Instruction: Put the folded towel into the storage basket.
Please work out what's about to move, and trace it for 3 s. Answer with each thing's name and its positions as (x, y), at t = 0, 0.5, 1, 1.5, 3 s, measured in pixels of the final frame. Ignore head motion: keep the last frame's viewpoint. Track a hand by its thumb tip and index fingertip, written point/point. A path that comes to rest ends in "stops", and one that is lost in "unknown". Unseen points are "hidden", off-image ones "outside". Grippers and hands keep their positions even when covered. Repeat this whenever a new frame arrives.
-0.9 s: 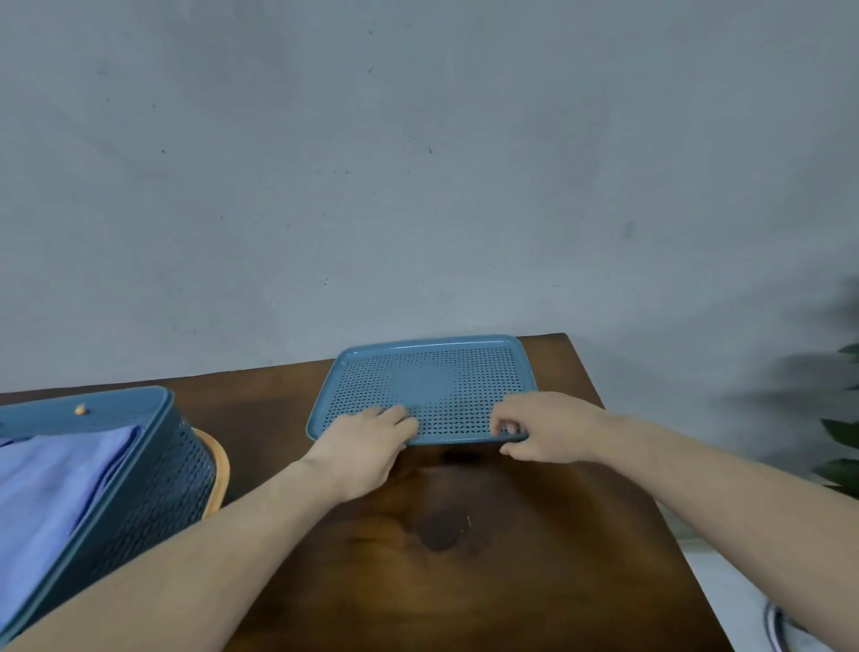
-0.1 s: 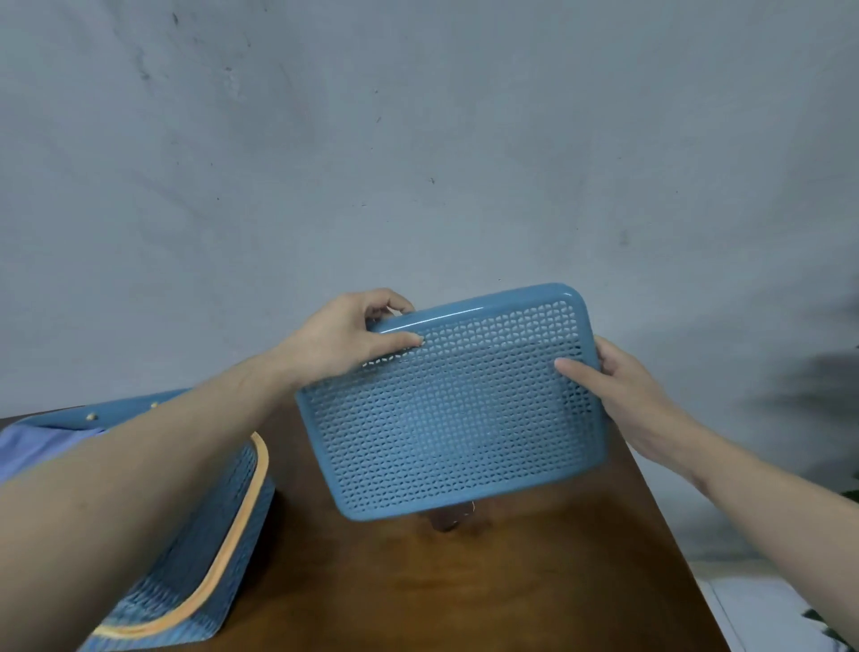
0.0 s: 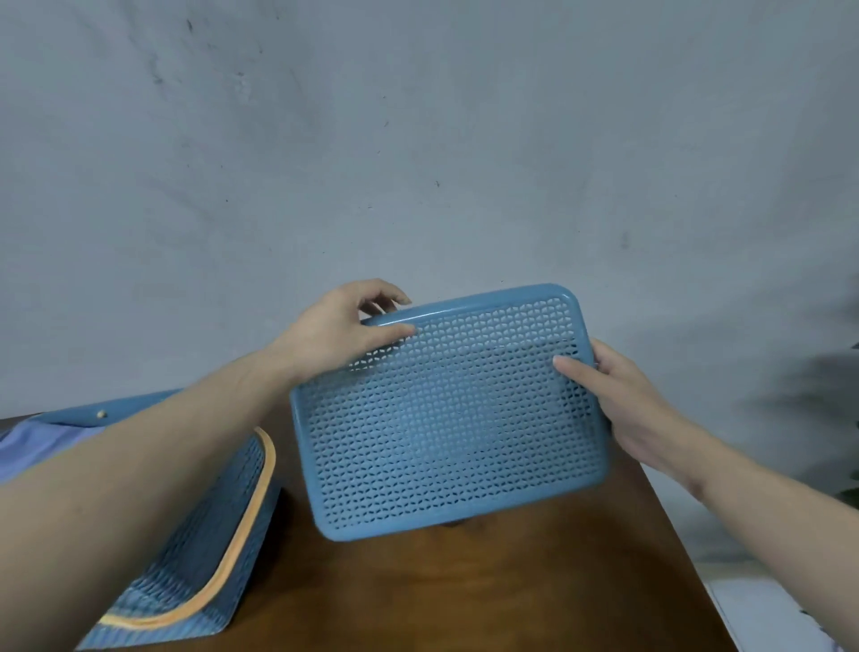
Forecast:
blue perforated basket lid: (448, 414) (333, 385) (40, 440) (56, 475) (79, 474)
left hand: (416, 331)/(407, 307) (187, 350)/(173, 310) outside outside outside/(4, 444)
right hand: (556, 360)/(545, 349) (459, 361)/(455, 364) (163, 409)/(186, 372) (155, 439)/(173, 419) (191, 434)/(175, 428)

